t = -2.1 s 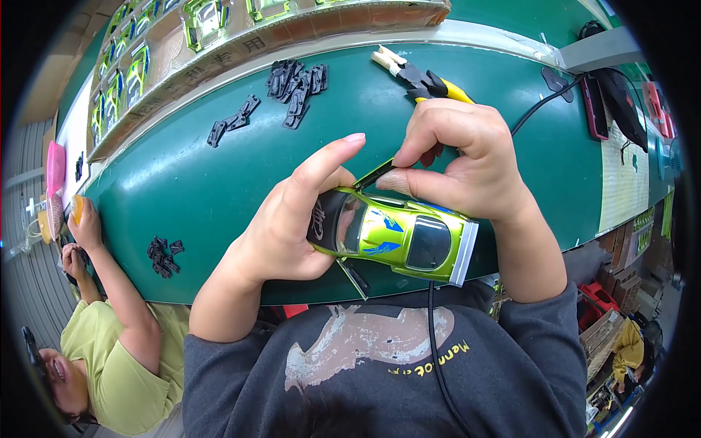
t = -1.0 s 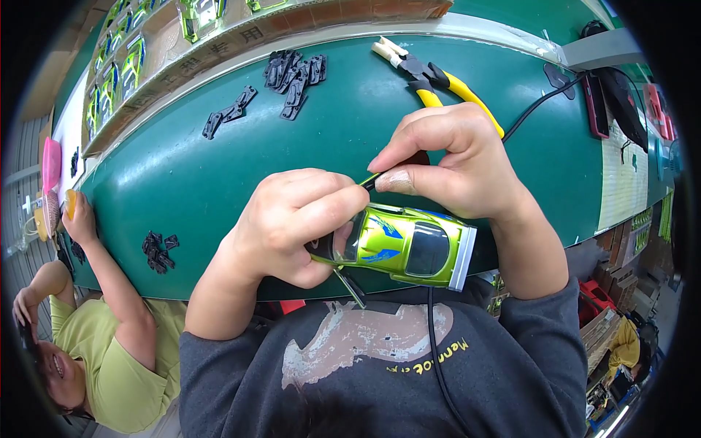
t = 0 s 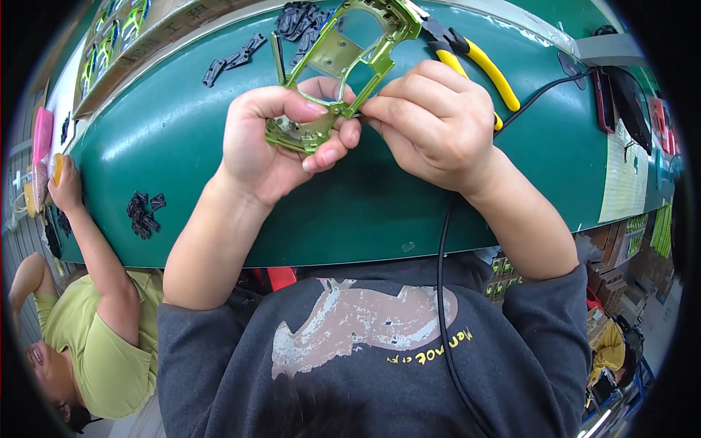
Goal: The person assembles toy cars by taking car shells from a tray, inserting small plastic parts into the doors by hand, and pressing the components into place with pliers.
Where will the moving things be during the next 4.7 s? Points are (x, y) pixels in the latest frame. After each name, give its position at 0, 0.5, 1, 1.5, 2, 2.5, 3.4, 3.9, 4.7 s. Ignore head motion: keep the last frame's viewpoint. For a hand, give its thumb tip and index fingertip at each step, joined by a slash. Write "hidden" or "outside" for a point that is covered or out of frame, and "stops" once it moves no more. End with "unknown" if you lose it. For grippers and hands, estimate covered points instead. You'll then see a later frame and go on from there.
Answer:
green toy car shell: (337, 68) (307, 51) (376, 99) (411, 185) (409, 192) (399, 183) (361, 112) (221, 12) (309, 40)
yellow-handled pliers: (451, 49) (451, 49) (451, 49) (451, 49) (451, 49) (451, 49) (452, 59) (419, 78) (390, 104)
black plastic door panel: (358, 114) (358, 84) (340, 46) (395, 114) (387, 143) (393, 121) (338, 54) hidden hidden
left hand: (297, 98)/(345, 91) (271, 87)/(328, 74) (319, 129)/(317, 69) (349, 174)/(380, 130) (367, 177)/(388, 103) (356, 163)/(360, 85) (299, 102)/(293, 30) (232, 90)/(236, 15) (283, 96)/(270, 21)
right hand: (383, 118)/(378, 107) (399, 69)/(397, 48) (420, 61)/(413, 50) (411, 117)/(405, 95) (397, 145)/(395, 132) (401, 129)/(398, 110) (456, 95)/(483, 86) (464, 164)/(391, 102) (426, 197)/(355, 132)

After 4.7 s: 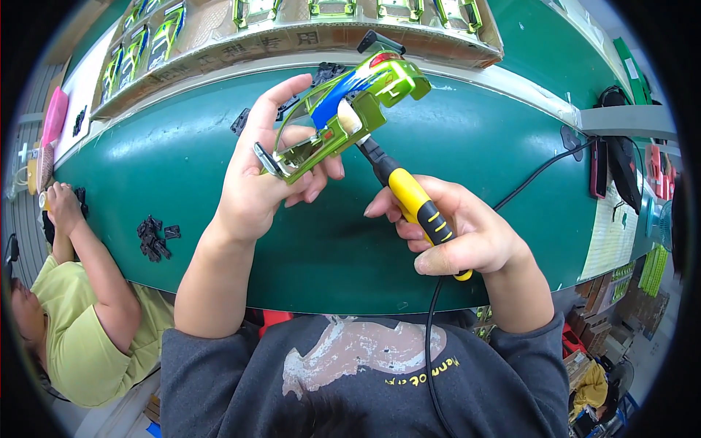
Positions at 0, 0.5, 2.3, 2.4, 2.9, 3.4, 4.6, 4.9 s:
green toy car shell: (340, 115) (295, 87) (391, 226) (378, 203) (396, 224) (189, 22) (209, 13) (209, 13)
green toy car shell: (166, 35) (166, 35) (166, 35) (166, 35) (166, 35) hidden (383, 207) (393, 211)
yellow-handled pliers: (403, 188) (456, 124) (453, 132) stops
left hand: (312, 172)/(304, 81) (278, 163)/(304, 82) (354, 214)/(396, 133) (347, 202)/(368, 112) (352, 223)/(401, 200) (172, 31)/(167, 25) (360, 225)/(383, 170) (352, 199)/(409, 143)
right hand: (422, 275)/(368, 206) (455, 175)/(466, 149) (400, 260)/(402, 182) (377, 262)/(388, 165) (399, 242)/(408, 136) (431, 161)/(451, 102) (389, 176)/(381, 163) (397, 168)/(392, 193)

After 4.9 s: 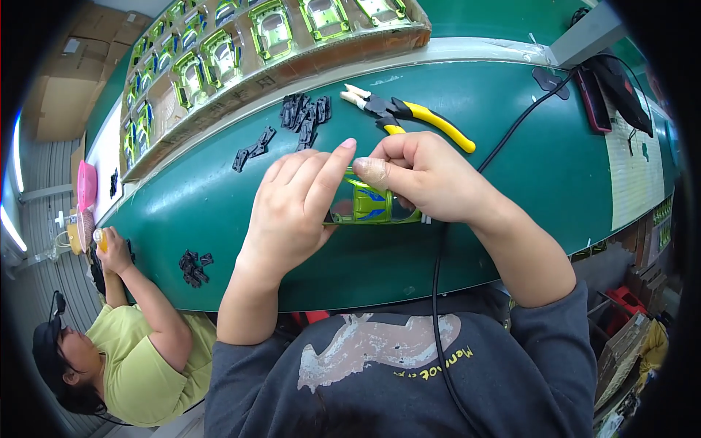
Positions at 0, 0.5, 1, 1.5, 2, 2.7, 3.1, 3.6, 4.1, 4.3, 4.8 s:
green toy car shell: (367, 200) (381, 234) (351, 163) (333, 154) (242, 105) (241, 106) (252, 107) (314, 126) (307, 129) (357, 168) (375, 220)
black plastic door panel: hidden hidden hidden hidden hidden (308, 125) (332, 120) (336, 164) (335, 157) (393, 96) (362, 175)
left hand: (338, 200)/(353, 137) (339, 232)/(373, 152) (311, 183)/(322, 143) (295, 183)/(293, 141) (225, 151)/(200, 130) (222, 139)/(198, 128) (236, 152)/(211, 127) (290, 167)/(270, 127) (286, 166)/(268, 127) (315, 172)/(301, 124) (346, 218)/(336, 146)
right hand: (354, 162)/(370, 186) (401, 210)/(398, 207) (399, 185)/(390, 165) (351, 229)/(348, 203) (320, 175)/(314, 149) (315, 126)/(303, 118) (335, 106)/(334, 102) (342, 153)/(343, 135) (349, 151)/(349, 137) (417, 89)/(413, 69) (384, 168)/(380, 157)

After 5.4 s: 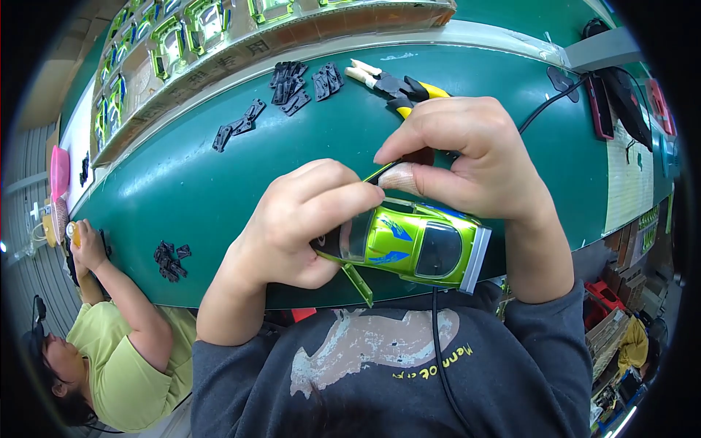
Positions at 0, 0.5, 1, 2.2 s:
green toy car shell: (396, 241) (397, 248) (315, 115) (374, 214)
black plastic door panel: (383, 174) (375, 185) (356, 144) (355, 145)
left hand: (344, 233)/(375, 195) (337, 252)/(368, 205) (282, 190)/(326, 142) (316, 213)/(334, 169)
right hand: (394, 173)/(389, 154) (391, 185)/(383, 167) (388, 169)/(374, 148) (388, 155)/(362, 118)

